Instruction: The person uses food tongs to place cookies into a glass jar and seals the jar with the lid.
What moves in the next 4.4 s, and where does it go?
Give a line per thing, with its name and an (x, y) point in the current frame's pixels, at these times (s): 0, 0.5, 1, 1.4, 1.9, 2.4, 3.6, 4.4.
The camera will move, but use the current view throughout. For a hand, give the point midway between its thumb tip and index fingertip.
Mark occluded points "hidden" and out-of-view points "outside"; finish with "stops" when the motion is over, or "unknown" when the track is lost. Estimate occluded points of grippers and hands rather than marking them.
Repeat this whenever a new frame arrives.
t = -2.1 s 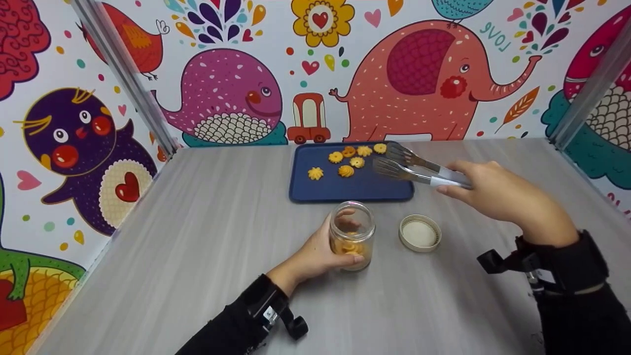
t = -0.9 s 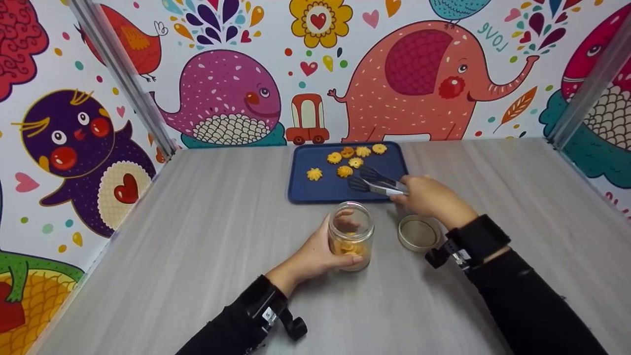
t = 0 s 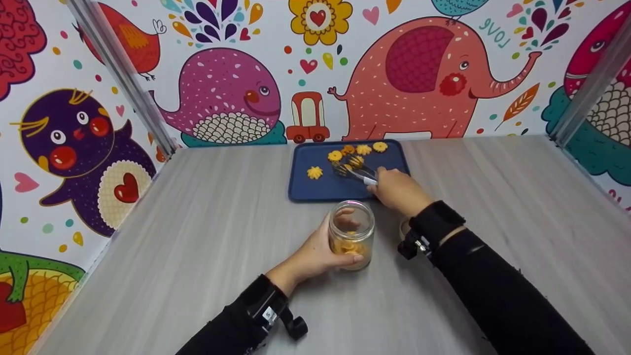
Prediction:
metal food tongs with pale blue grips: (360, 174) (361, 175) (367, 177) (377, 174) (393, 173) (398, 163) (400, 199) (400, 207)
round golden-orange cookie: (346, 169) (346, 169) (350, 170) (355, 167) (366, 164) (367, 153) (355, 198) (355, 206)
right hand: (375, 188) (376, 190) (383, 193) (392, 191) (406, 187) (412, 182) (416, 213) (415, 220)

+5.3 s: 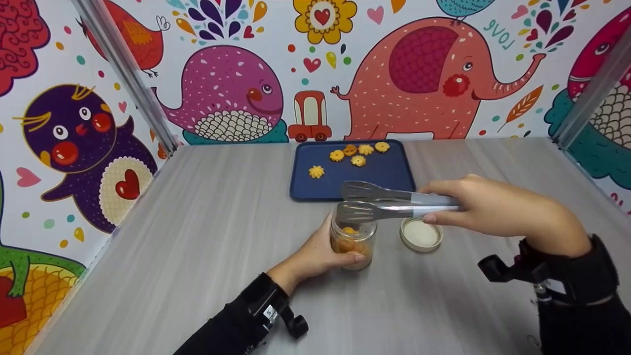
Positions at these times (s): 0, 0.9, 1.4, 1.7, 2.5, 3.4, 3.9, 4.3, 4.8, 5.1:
metal food tongs with pale blue grips: (401, 205) (418, 170) (428, 171) (421, 177) (399, 178) (375, 164) (374, 164) (377, 163) (384, 162) (390, 161)
yellow flower cookie with dark center: (359, 161) (359, 161) (359, 161) (359, 161) (359, 161) (359, 161) (359, 159) (361, 158) (363, 154) (368, 151)
right hand: (417, 219) (435, 188) (444, 185) (435, 191) (415, 190) (389, 179) (388, 178) (390, 179) (398, 174) (404, 174)

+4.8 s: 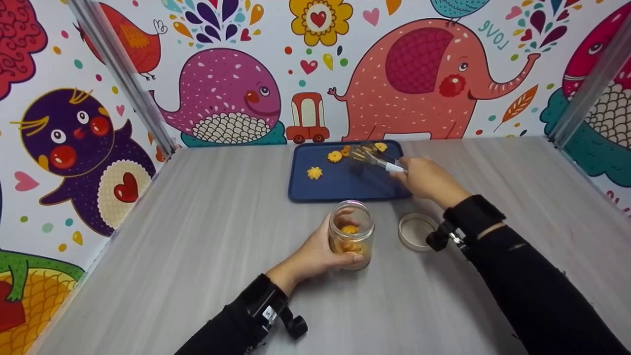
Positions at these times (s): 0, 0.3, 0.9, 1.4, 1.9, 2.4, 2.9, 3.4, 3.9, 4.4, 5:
metal food tongs with pale blue grips: (382, 163) (388, 162) (398, 159) (409, 171) (402, 198) (402, 207) (402, 205) (402, 205) (403, 201) (405, 180) (381, 191)
yellow flower cookie with dark center: (361, 155) (365, 152) (367, 148) (364, 166) (352, 198) (355, 207) (356, 210) (358, 246) (358, 246) (358, 246) hidden
right hand: (395, 175) (402, 174) (410, 177) (427, 190) (419, 212) (417, 219) (416, 218) (416, 217) (416, 212) (418, 195) (396, 202)

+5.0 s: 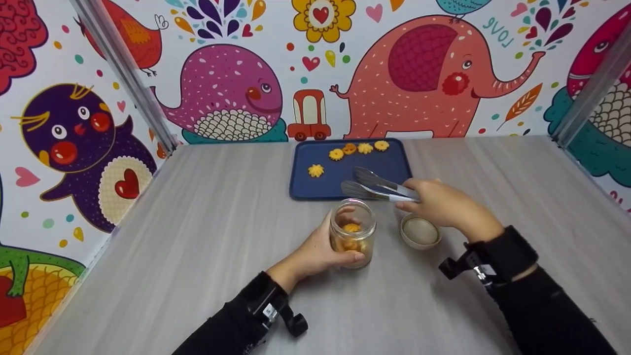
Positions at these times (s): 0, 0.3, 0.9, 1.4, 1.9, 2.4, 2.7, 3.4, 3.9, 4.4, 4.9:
metal food tongs with pale blue grips: (383, 189) (365, 185) (343, 177) (334, 172) (335, 173) (352, 175) (366, 176) (382, 166) (411, 180) (401, 204) (402, 205)
yellow star-shaped cookie: (315, 171) (315, 171) (315, 171) (315, 171) (318, 170) (334, 172) (344, 171) (348, 156) (362, 175) (353, 202) (354, 204)
right hand: (398, 200) (382, 196) (358, 189) (349, 187) (350, 189) (367, 188) (381, 186) (398, 186) (428, 197) (416, 219) (415, 220)

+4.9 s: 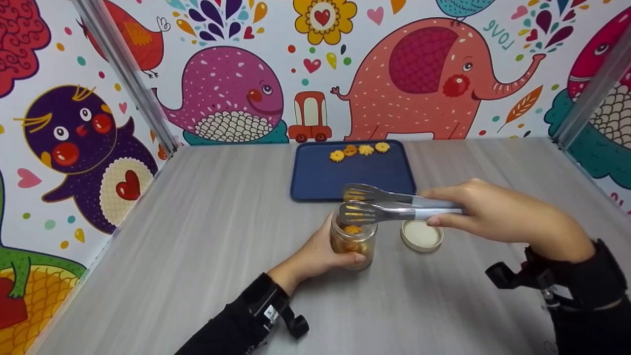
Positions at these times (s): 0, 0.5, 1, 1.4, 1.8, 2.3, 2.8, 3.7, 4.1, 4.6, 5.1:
metal food tongs with pale blue grips: (403, 207) (404, 202) (408, 193) (419, 169) (401, 179) (373, 177) (357, 167) (351, 162) (354, 163) (362, 166) (372, 165)
yellow star-shaped cookie: (355, 206) (349, 244) (349, 244) (349, 244) hidden hidden hidden hidden hidden hidden hidden
round yellow swirl cookie: (337, 156) (337, 156) (337, 156) (337, 156) (337, 156) (337, 156) (337, 156) (338, 156) (340, 157) (347, 161) (352, 159)
right hand: (416, 222) (418, 216) (424, 206) (434, 188) (417, 193) (389, 188) (372, 185) (366, 180) (367, 180) (377, 184) (388, 180)

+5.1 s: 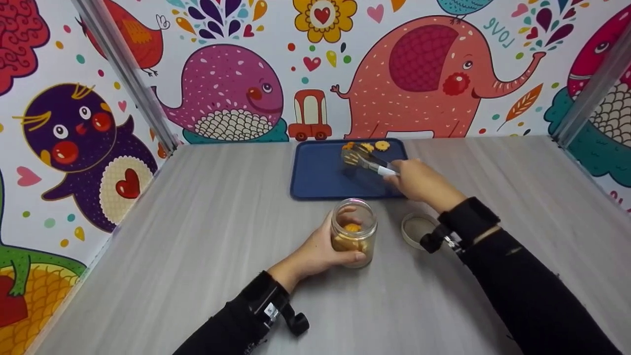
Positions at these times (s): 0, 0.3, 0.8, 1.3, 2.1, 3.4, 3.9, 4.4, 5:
metal food tongs with pale blue grips: (372, 164) (382, 163) (392, 163) (416, 154) (411, 197) (407, 206) (407, 205) (411, 200) (433, 164)
round yellow swirl cookie: (352, 157) (359, 154) (363, 153) (376, 143) (360, 195) (358, 206) hidden hidden hidden
right hand: (388, 178) (398, 179) (408, 181) (431, 174) (427, 212) (424, 219) (424, 219) (427, 212) (449, 181)

